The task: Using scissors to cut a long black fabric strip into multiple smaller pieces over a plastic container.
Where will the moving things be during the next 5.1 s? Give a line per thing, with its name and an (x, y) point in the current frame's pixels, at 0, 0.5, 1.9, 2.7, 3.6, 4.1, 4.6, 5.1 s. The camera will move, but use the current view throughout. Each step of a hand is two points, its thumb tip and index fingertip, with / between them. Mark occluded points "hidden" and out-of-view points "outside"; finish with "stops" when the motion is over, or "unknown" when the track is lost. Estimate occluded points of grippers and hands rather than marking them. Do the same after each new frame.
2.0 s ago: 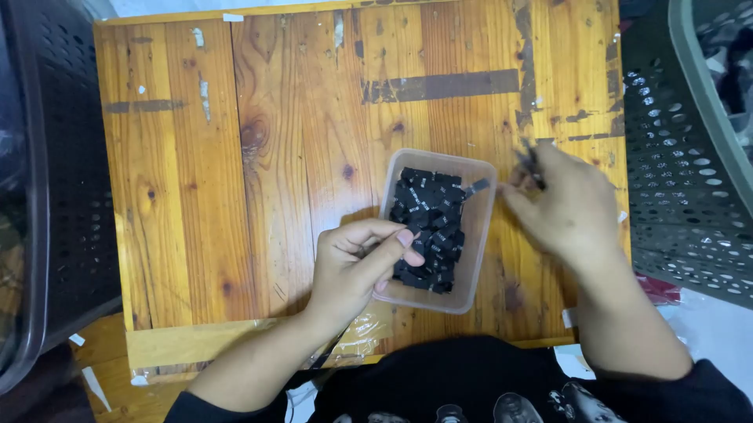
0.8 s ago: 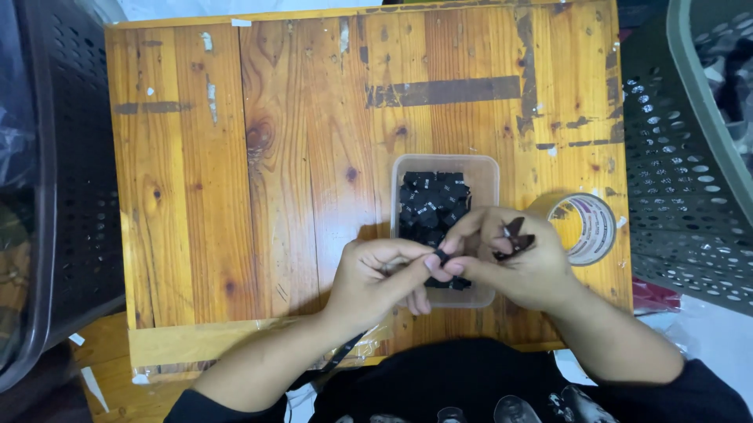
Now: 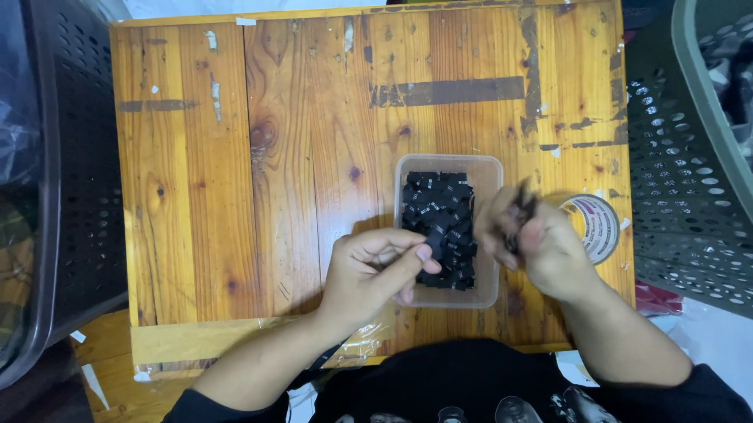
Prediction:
black thread snips: (518, 220) (523, 223) (448, 254) (448, 255) (446, 254) (446, 254) (444, 254) (489, 240)
long black fabric strip: (433, 243) (448, 250) (430, 237) (430, 238) (429, 238) (430, 237) (429, 240) (428, 245)
left hand: (423, 252)/(435, 250) (436, 262)/(446, 258) (423, 249)/(430, 240) stops
right hand: (532, 218)/(512, 239) (463, 231)/(507, 239) (452, 244)/(456, 292) (451, 244)/(452, 296) (450, 240)/(452, 295) (450, 241)/(449, 294) (448, 241)/(448, 296) (468, 248)/(451, 255)

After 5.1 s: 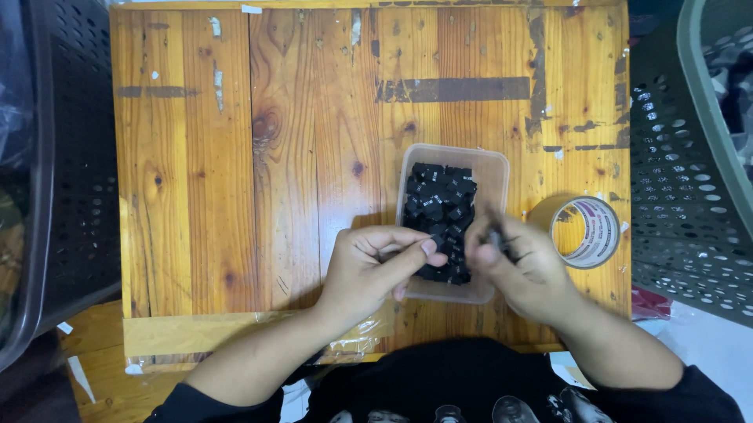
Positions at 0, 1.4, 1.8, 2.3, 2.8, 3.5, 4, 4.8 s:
black thread snips: (498, 237) (541, 217) (542, 210) (470, 249) (460, 255) (462, 250) (468, 251) (461, 252)
long black fabric strip: (437, 241) (459, 247) (447, 236) (431, 223) (438, 232) stops
left hand: (430, 248)/(441, 241) (445, 265)/(457, 258) (435, 247)/(441, 241) (424, 234)/(432, 227) (429, 243)/(439, 243) (433, 244)/(442, 243) (431, 246)/(442, 238) (433, 249)/(446, 244)
right hand: (477, 245)/(458, 252) (483, 225)/(528, 237) (501, 212)/(529, 229) (478, 232)/(457, 275) (467, 239)/(461, 288) (471, 233)/(466, 282) (475, 226)/(467, 275) (467, 236)/(469, 283)

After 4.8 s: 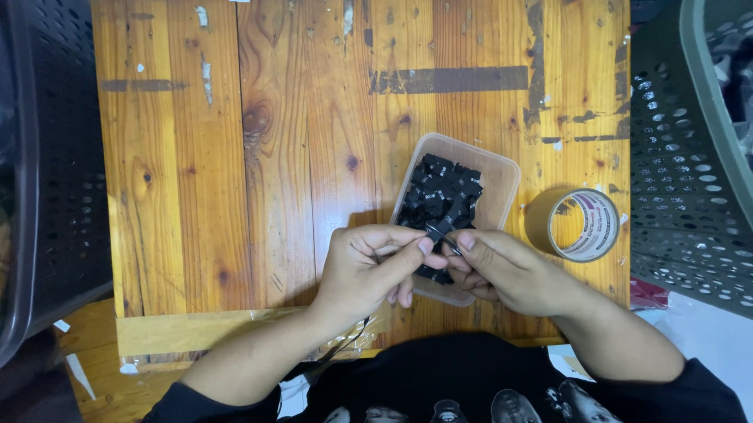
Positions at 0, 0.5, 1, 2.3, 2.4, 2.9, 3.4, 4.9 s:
black thread snips: (455, 248) (454, 248) (454, 248) (532, 172) (527, 173) (531, 201) (516, 234) (451, 253)
long black fabric strip: (435, 233) (435, 236) (436, 236) (409, 215) (411, 216) (433, 234) (442, 245) (432, 232)
left hand: (427, 246)/(440, 240) (428, 247)/(440, 241) (427, 248)/(440, 240) (402, 217)/(412, 210) (406, 219)/(414, 215) (428, 240)/(438, 237) (434, 255)/(448, 252) (420, 248)/(431, 245)
right hand: (462, 232)/(464, 280) (462, 229)/(465, 279) (460, 230)/(466, 280) (516, 201)/(532, 188) (517, 201)/(529, 190) (479, 210)/(494, 200) (445, 246)/(498, 253) (460, 246)/(450, 293)

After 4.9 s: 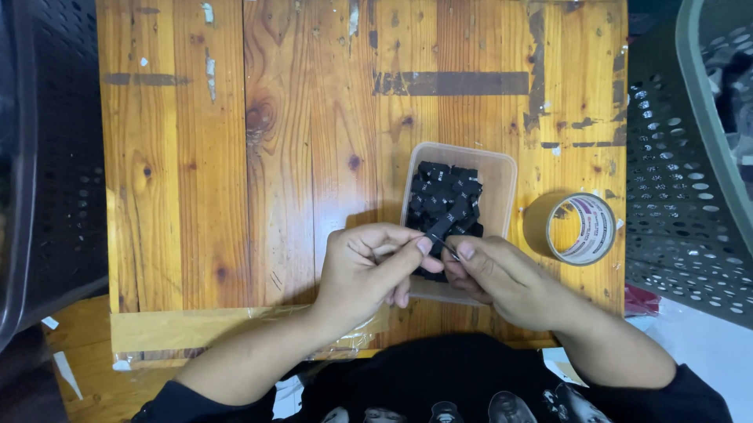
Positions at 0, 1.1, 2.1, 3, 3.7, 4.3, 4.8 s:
black thread snips: (453, 251) (450, 251) (449, 252) (490, 239) (511, 218) (460, 248) (450, 250)
long black fabric strip: (435, 230) (433, 232) (434, 240) (444, 249) (448, 240) (420, 221) (434, 231)
left hand: (423, 246)/(434, 243) (423, 244)/(435, 244) (426, 249)/(438, 248) (433, 254)/(448, 252) (434, 254)/(444, 248) (412, 229)/(417, 223) (425, 240)/(433, 238)
right hand: (463, 245)/(452, 292) (461, 245)/(444, 288) (459, 244)/(442, 288) (446, 256)/(443, 237) (473, 227)/(464, 225) (469, 235)/(442, 275) (457, 233)/(452, 284)

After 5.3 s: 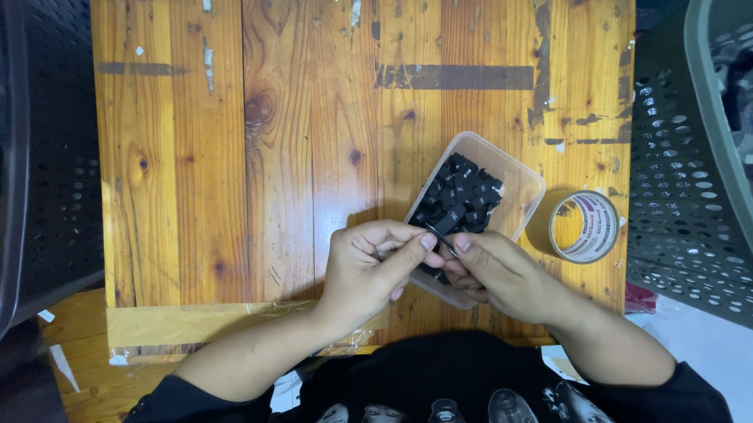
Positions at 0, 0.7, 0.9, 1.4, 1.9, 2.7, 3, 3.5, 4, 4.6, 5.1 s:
black thread snips: (451, 248) (450, 248) (450, 247) (451, 250) (453, 248) (523, 215) (522, 212) (463, 243) (456, 247) stops
long black fabric strip: (438, 229) (439, 234) (437, 235) (440, 238) (439, 237) (457, 244) (451, 235) (429, 220) (439, 229) stops
left hand: (430, 238)/(437, 236) (431, 242)/(440, 243) (431, 241)/(440, 242) (432, 246)/(442, 245) (433, 245)/(443, 243) (445, 257)/(458, 255) (435, 247)/(446, 245) (423, 230)/(434, 224) (429, 239)/(441, 240) stops
right hand: (455, 234)/(459, 285) (458, 234)/(460, 285) (456, 234)/(460, 284) (456, 236)/(463, 287) (457, 233)/(454, 283) (479, 226)/(470, 226) (489, 221)/(471, 222) (472, 231)/(445, 270) (467, 234)/(456, 283) (460, 232)/(461, 284) (461, 238)/(453, 292)

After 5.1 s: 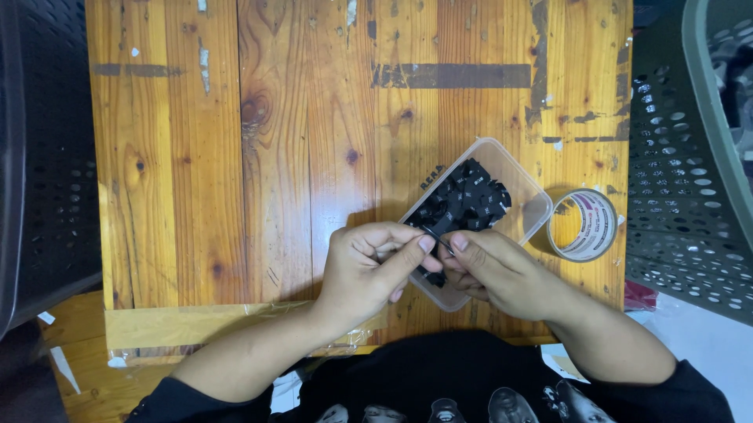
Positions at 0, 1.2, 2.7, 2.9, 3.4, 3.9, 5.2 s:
black thread snips: (447, 247) (449, 249) (513, 211) (505, 222) (455, 249) (449, 247) (445, 247)
right hand: (457, 238)/(450, 292) (458, 241)/(444, 292) (474, 218)/(468, 211) (507, 216)/(461, 225) (461, 234)/(440, 273) (458, 235)/(445, 284) (454, 241)/(445, 289)

